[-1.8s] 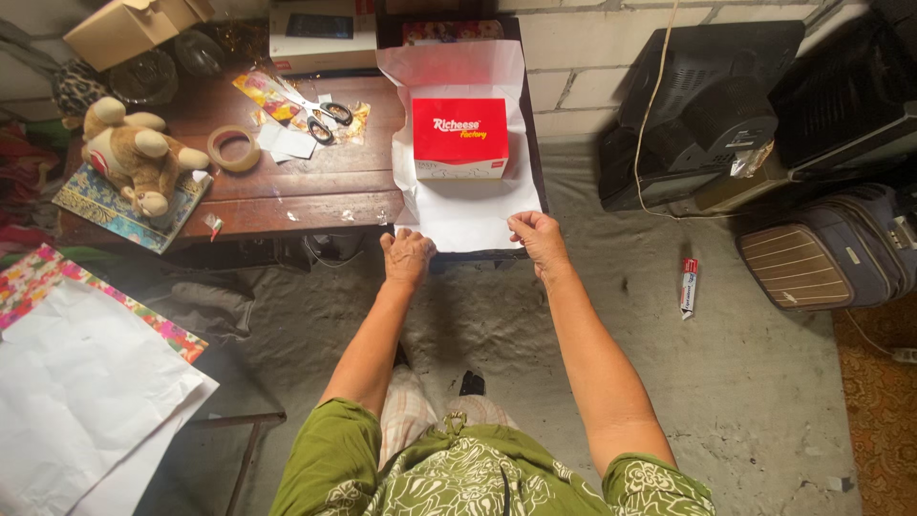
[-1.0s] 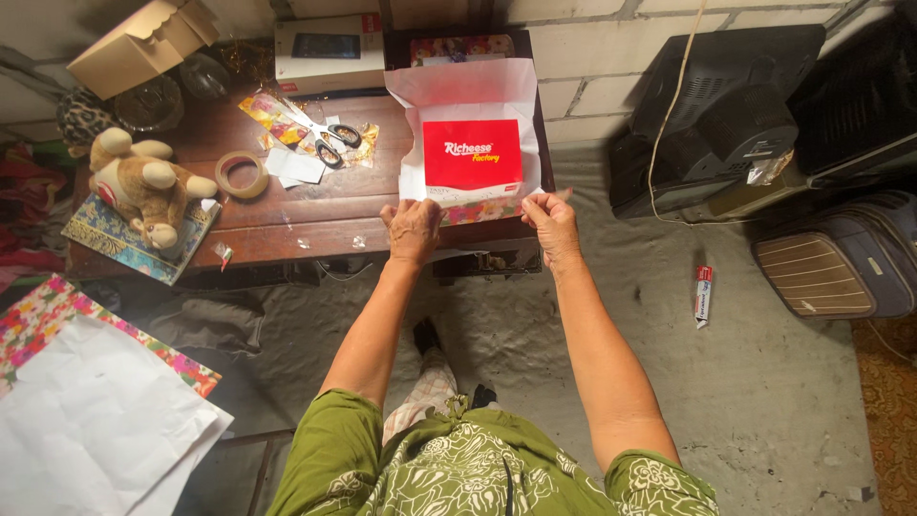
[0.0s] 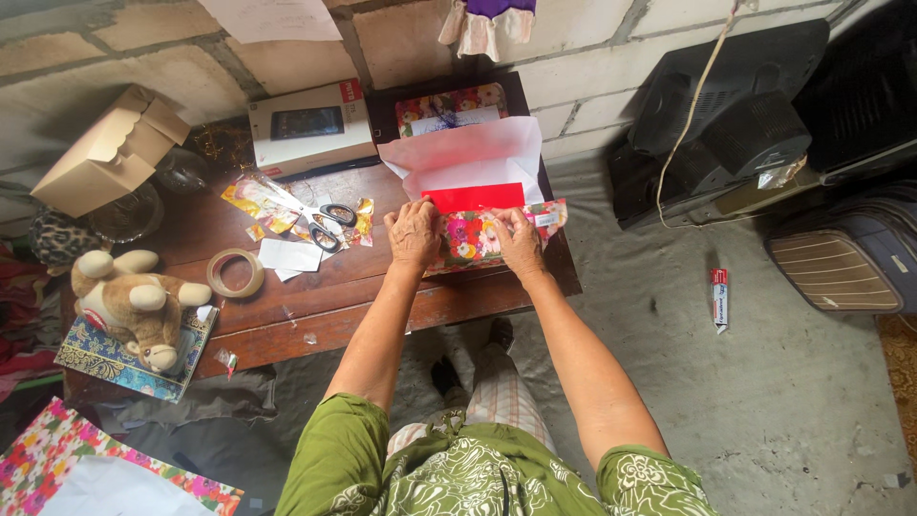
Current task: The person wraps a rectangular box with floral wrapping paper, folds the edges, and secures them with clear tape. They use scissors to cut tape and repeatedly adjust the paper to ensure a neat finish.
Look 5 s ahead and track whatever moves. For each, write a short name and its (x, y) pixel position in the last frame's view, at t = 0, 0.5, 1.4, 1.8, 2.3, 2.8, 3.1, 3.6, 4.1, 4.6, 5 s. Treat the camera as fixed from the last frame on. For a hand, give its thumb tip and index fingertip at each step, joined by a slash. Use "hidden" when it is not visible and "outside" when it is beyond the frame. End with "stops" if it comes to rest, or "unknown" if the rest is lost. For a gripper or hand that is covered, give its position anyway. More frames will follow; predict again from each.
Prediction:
floral wrapping paper sheet with white underside: (479, 204) (475, 208) (470, 214) (469, 214) (472, 212) (474, 209) (470, 206) (475, 215) stops
left hand: (440, 217)/(434, 210) (440, 222)/(439, 212) (443, 230)/(456, 212) (439, 235)/(464, 214) (444, 234)/(466, 215) (442, 234)/(465, 206) (436, 220)/(432, 190) (431, 227)/(396, 189) (449, 241)/(389, 206) (446, 238)/(445, 216) (441, 239)/(442, 217)
right hand: (496, 223)/(500, 221) (493, 213)/(498, 213) (481, 227)/(476, 220) (479, 236)/(473, 218) (486, 239)/(483, 215) (490, 221)/(497, 199) (484, 180)/(489, 151) (484, 151)/(483, 153) (481, 211)/(476, 209) (488, 225)/(478, 221) (532, 225)/(545, 216)

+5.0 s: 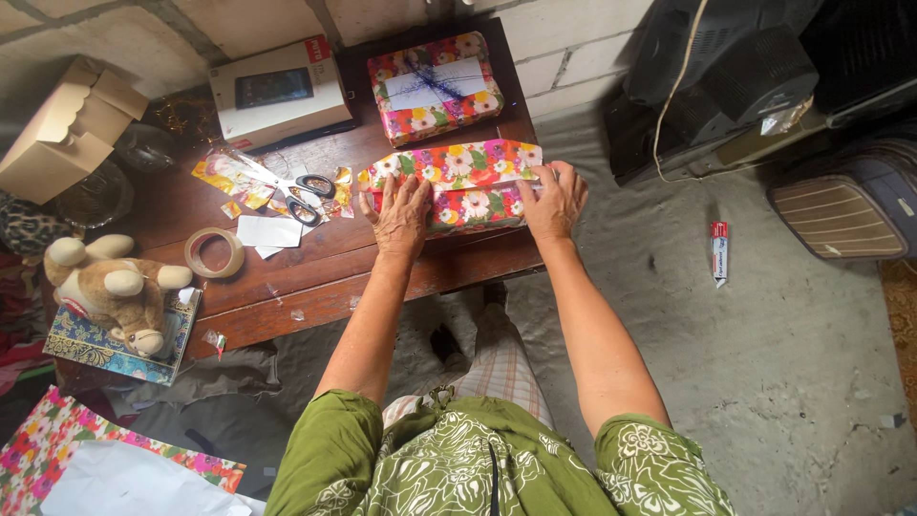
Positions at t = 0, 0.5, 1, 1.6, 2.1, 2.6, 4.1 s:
left hand: (426, 205)/(427, 181) (425, 205)/(427, 181) (420, 206)/(417, 179) (382, 195)/(364, 181) (381, 199)/(367, 186) (387, 194)/(382, 186) (445, 240)/(419, 184)
right hand: (521, 186)/(534, 175) (528, 178)/(560, 166) (486, 195)/(471, 183) (461, 203)/(468, 180) (485, 234)/(472, 182) (464, 204)/(475, 182) (476, 193)/(470, 185)

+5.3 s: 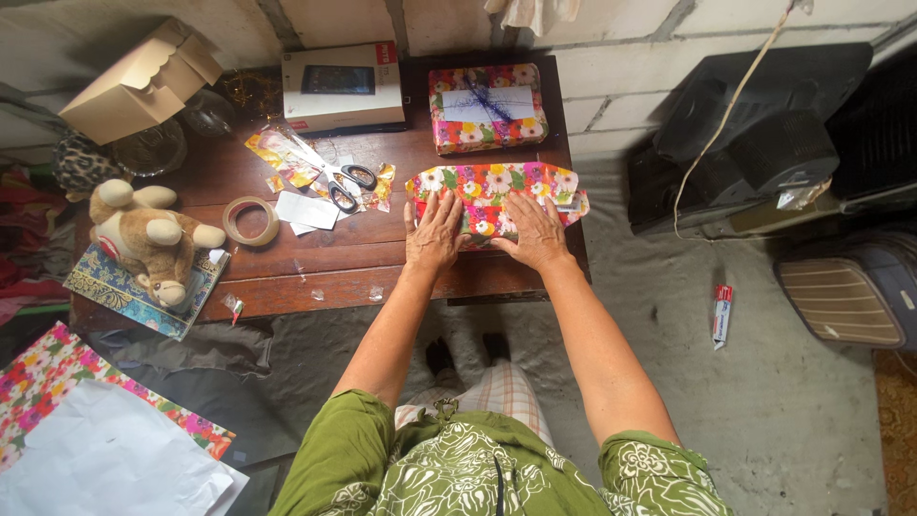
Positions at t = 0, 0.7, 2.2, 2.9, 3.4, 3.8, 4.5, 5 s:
floral wrapping paper sheet with white underside: (490, 202) (485, 194) (500, 181) stops
roll of clear tape: (251, 222) (251, 222) (245, 223) (229, 236) (242, 238) (245, 239) (255, 247) (257, 270)
left hand: (469, 236)/(458, 197) (440, 250)/(424, 223) (227, 313)/(209, 299) (203, 266)/(201, 256) (243, 236)/(242, 232) (254, 236)/(252, 234) (255, 256)/(256, 250) (267, 259)/(259, 224)
right hand: (493, 244)/(508, 199) (478, 205)/(485, 186) (284, 252)/(259, 230) (252, 243)/(251, 237) (262, 245)/(258, 239) (255, 226)/(259, 215) (270, 190)/(274, 193) (279, 208)/(281, 202)

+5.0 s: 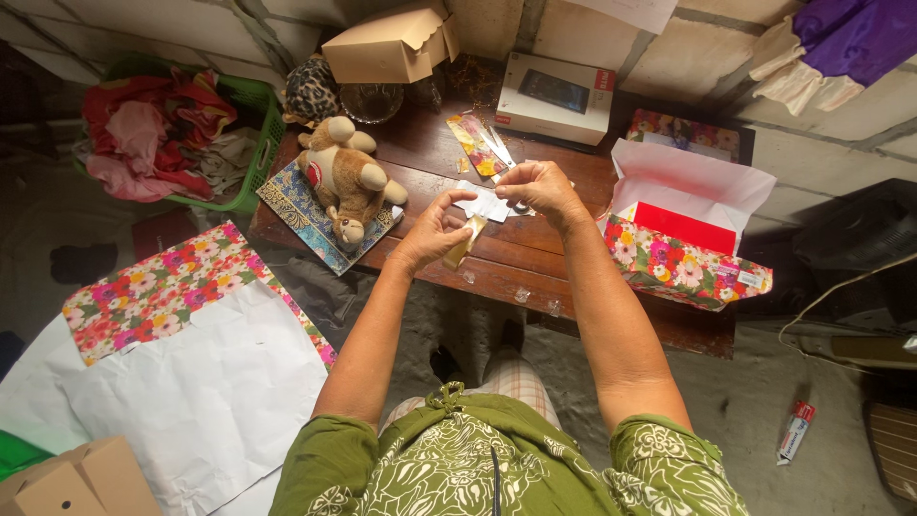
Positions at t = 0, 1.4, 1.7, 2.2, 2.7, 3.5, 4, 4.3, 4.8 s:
roll of clear tape: (464, 241) (469, 210) (456, 220) (455, 226) (459, 233) stops
black-handled scissors: (502, 151) (513, 166) (512, 166) (509, 178) (539, 189) (536, 227) (534, 229) (531, 228) (523, 221)
left hand: (472, 233)/(473, 199) (471, 203)/(482, 178) (458, 210)/(464, 186) (459, 218)/(465, 191) (462, 224)/(472, 195) (456, 226)/(474, 198) stops
right hand: (499, 192)/(500, 186) (516, 210)/(531, 188) (521, 209)/(537, 186) (520, 207)/(521, 205) (537, 198)/(541, 209) (540, 245)/(545, 253) (535, 249)/(541, 253) (533, 250)/(541, 256) (531, 239)/(537, 252)

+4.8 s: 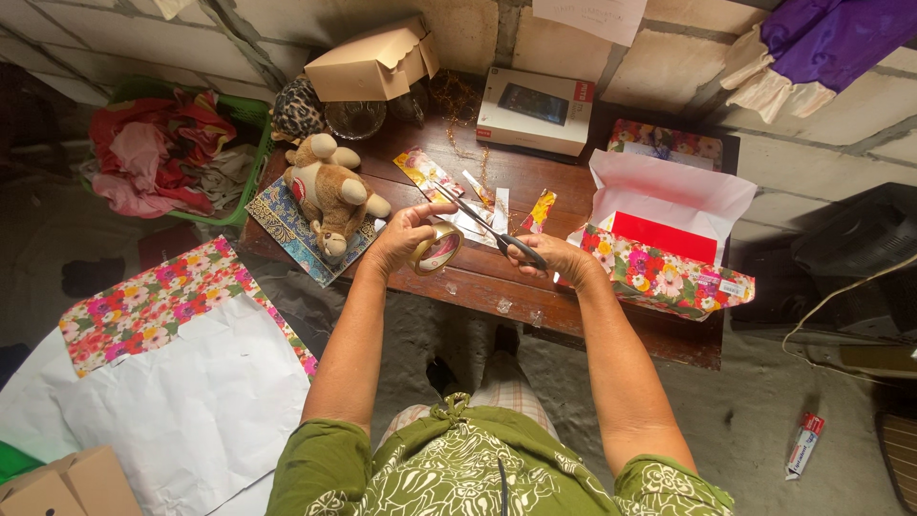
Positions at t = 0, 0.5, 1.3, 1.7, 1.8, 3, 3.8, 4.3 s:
roll of clear tape: (436, 248) (436, 246) (433, 247) (426, 243) (426, 241) (421, 242) (420, 241) (402, 226)
left hand: (434, 237)/(455, 209) (434, 235)/(455, 210) (432, 237)/(457, 211) (439, 231)/(454, 210) (439, 229)/(451, 210) (438, 232)/(456, 213) (438, 234)/(455, 213) (409, 227)/(424, 205)
right hand: (508, 249)/(515, 262) (502, 247)/(511, 264) (500, 244)/(519, 259) (498, 247)/(512, 261) (497, 247)/(512, 258) (496, 256)/(507, 264) (497, 255)/(512, 260) (493, 231)/(502, 241)

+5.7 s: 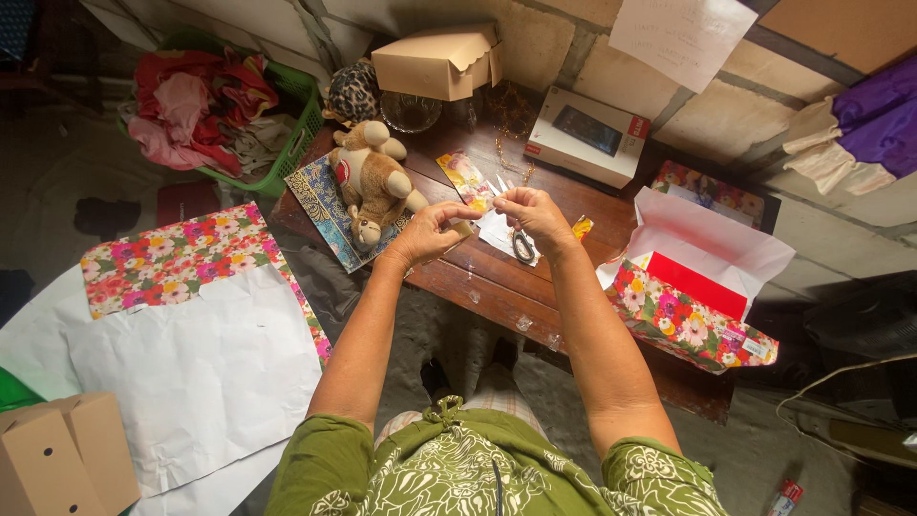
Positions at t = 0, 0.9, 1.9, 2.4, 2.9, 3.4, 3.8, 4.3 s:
roll of clear tape: (457, 228) (450, 239) (470, 242) (502, 282) stops
small piece of clear tape: (490, 208) (530, 216) (588, 236) (598, 240) (588, 259) (570, 264) (554, 268) (551, 269)
left hand: (469, 234)/(484, 216) (457, 248)/(452, 222) (474, 243)/(465, 219) (523, 241)/(510, 225) (566, 256)/(554, 234) (563, 266)/(546, 243) (546, 267)/(529, 253) (512, 270)/(498, 260)
right hand: (495, 203)/(495, 205) (538, 216)/(537, 219) (593, 236)/(592, 237) (607, 244)/(606, 243) (596, 259)/(600, 257) (577, 270)/(582, 268) (565, 270)/(565, 266) (574, 263)/(564, 266)

